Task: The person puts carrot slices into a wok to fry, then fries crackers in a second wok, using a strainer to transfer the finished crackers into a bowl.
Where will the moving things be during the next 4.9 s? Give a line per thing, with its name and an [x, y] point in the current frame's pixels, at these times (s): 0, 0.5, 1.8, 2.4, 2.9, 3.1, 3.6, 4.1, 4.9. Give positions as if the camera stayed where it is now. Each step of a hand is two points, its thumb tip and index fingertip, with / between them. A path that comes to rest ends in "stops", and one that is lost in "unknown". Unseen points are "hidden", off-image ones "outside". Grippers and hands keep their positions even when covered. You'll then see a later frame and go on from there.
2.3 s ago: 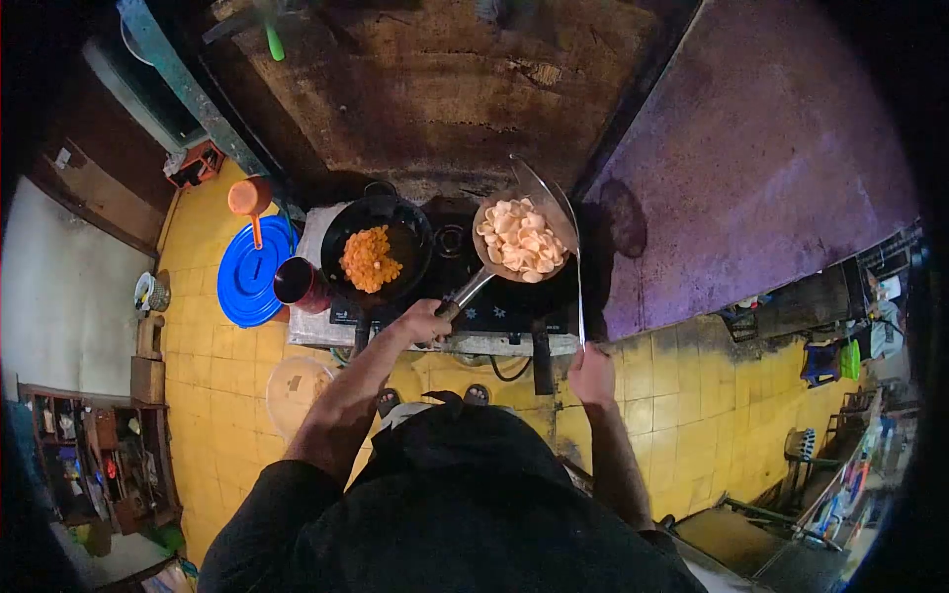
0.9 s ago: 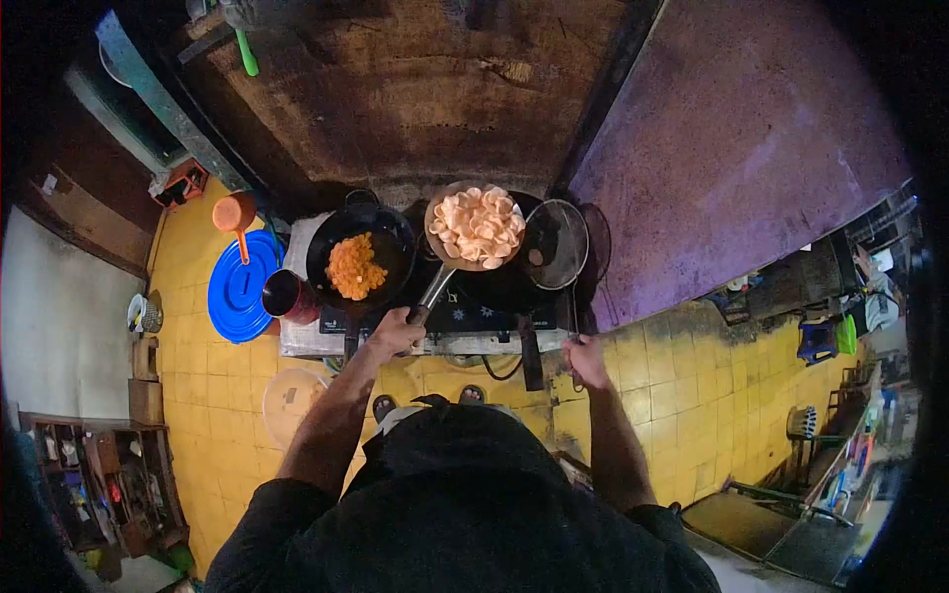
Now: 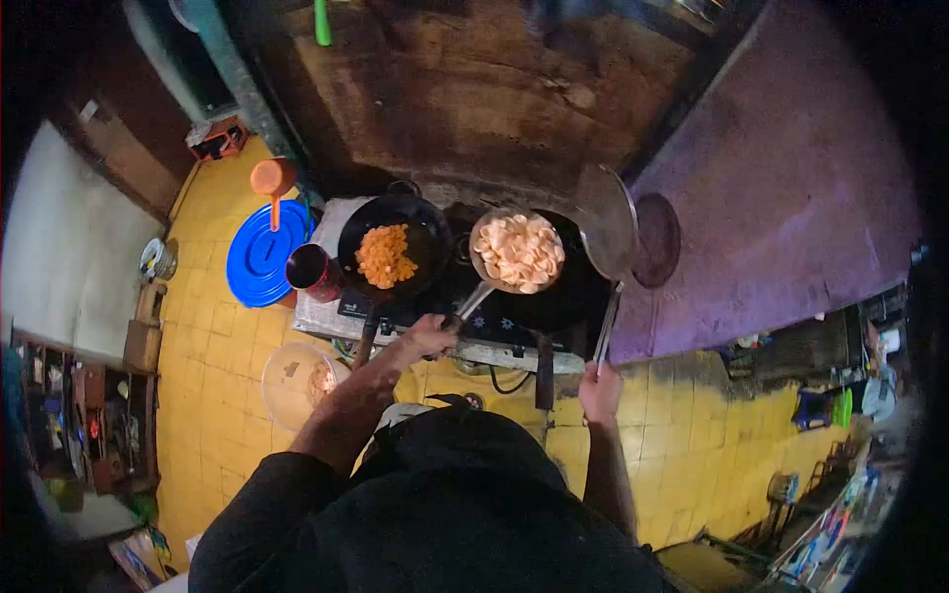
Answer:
perforated metal skimmer with long handle: [515, 252] [520, 258] [293, 251] [299, 252] stops
wire mesh strainer: [607, 222] [599, 258] [355, 243] [378, 218] [388, 237] [386, 243] [380, 245] [382, 239] [393, 242]
batch of pale puffed crackers: [519, 251] [525, 258] [295, 246] [301, 248] stops
left hand: [455, 341]/[450, 336] [452, 338]/[447, 333] [257, 343]/[257, 339] [265, 342]/[267, 340] [267, 338]/[270, 341] [271, 340]/[277, 348] [261, 347]/[272, 356] [243, 347]/[259, 354] [273, 403]/[290, 409]
right hand: [594, 364]/[595, 370] [588, 377]/[589, 381] [378, 343]/[375, 351] [398, 314]/[407, 321] [383, 333]/[380, 337] [381, 333]/[378, 340] [381, 336]/[375, 343] [387, 336]/[381, 342] [424, 338]/[420, 347]

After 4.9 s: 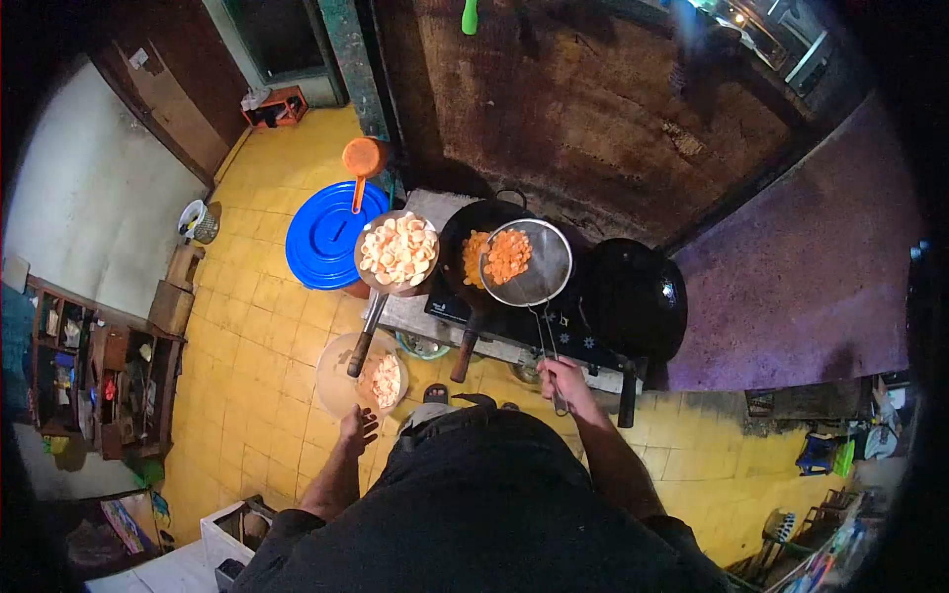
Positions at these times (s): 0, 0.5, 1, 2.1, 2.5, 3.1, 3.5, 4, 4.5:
wire mesh strainer: [526, 262] [542, 265] [660, 306] [646, 301] [655, 297] [651, 299] [645, 299] [668, 293] [659, 294]
scoop of orange cracker slices: [507, 255] [519, 253] [647, 299] [619, 309] [622, 304] [624, 304] [617, 310] [628, 302] [623, 303]
left hand: [354, 403]/[370, 410] [397, 421]/[411, 428] [407, 434]/[418, 442] [419, 438]/[429, 446] [420, 433]/[428, 442] stops
right hand: [547, 360]/[542, 369] [569, 355]/[563, 361] [648, 387]/[645, 393] [651, 401]/[650, 404] [658, 386]/[659, 389] [651, 390]/[652, 391] [649, 399]/[649, 403] [664, 388]/[666, 391] [654, 389]/[655, 393]

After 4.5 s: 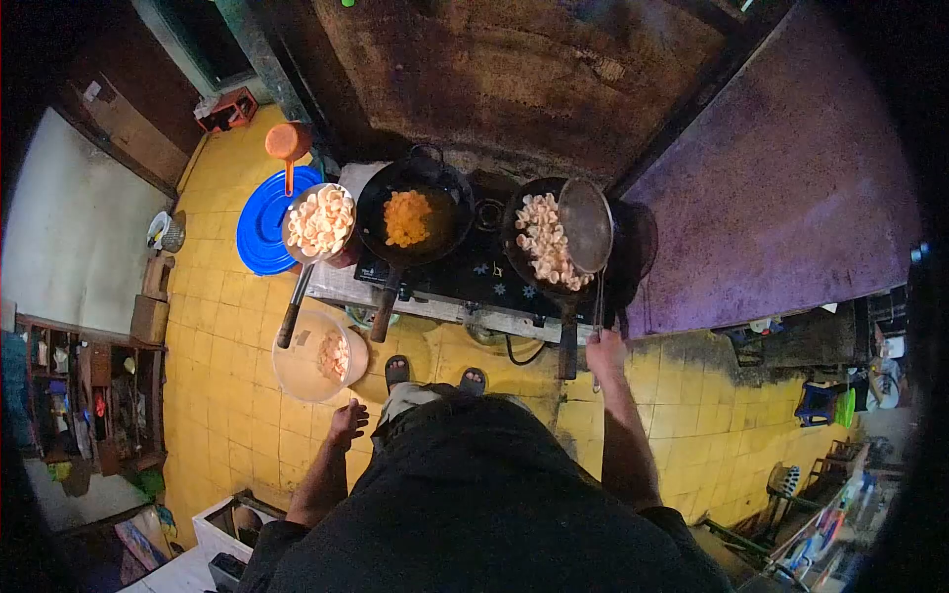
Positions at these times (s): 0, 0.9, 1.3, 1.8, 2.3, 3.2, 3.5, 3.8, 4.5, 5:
wire mesh strainer: [586, 225] [619, 218] [601, 226] [586, 237] [614, 229] [587, 215] [567, 226] [627, 215] [628, 224] [630, 222]
right hand: [594, 332]/[598, 337] [611, 326]/[611, 332] [603, 338]/[600, 343] [598, 345]/[595, 351] [603, 339]/[607, 345] [590, 325]/[588, 331] [579, 333]/[578, 341] [608, 324]/[610, 331] [619, 327]/[620, 333] [624, 329]/[627, 332]

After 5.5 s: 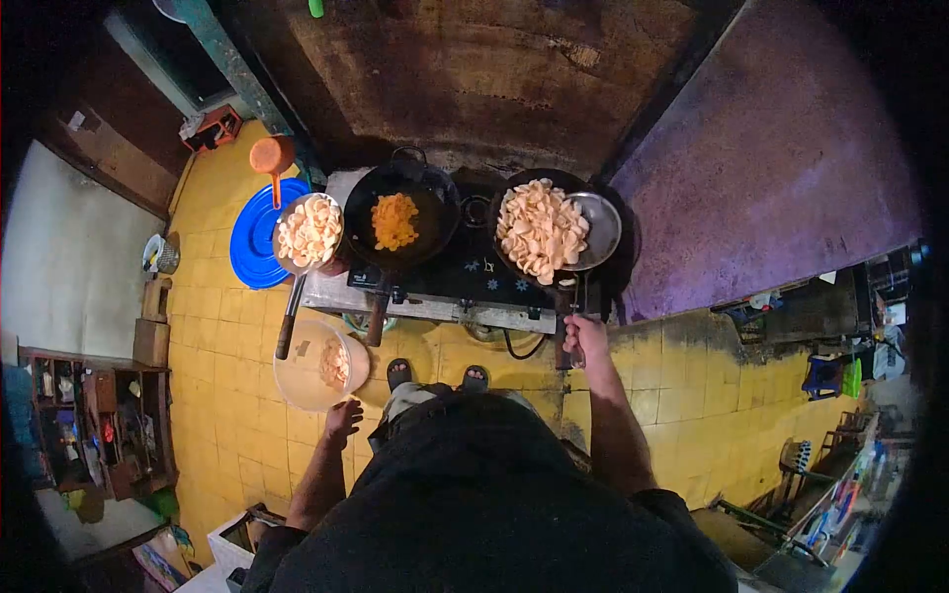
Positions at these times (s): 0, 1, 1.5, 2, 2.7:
perforated metal skimmer with long handle: [307, 234] [292, 238] [264, 249] [244, 349] [236, 286]
wire mesh strainer: [584, 231] [539, 222] [541, 216] [524, 200] [616, 204]
batch of pale puffed crackers: [308, 231] [297, 233] [273, 244] [263, 351] [297, 341]
left hand: [353, 399]/[359, 405] [293, 329]/[291, 333] [276, 351]/[272, 354] [270, 430]/[266, 430] [273, 397]/[265, 388]
right hand: [574, 315]/[568, 320] [542, 322]/[540, 322] [531, 316]/[529, 321] [526, 290]/[519, 296] [604, 313]/[608, 315]

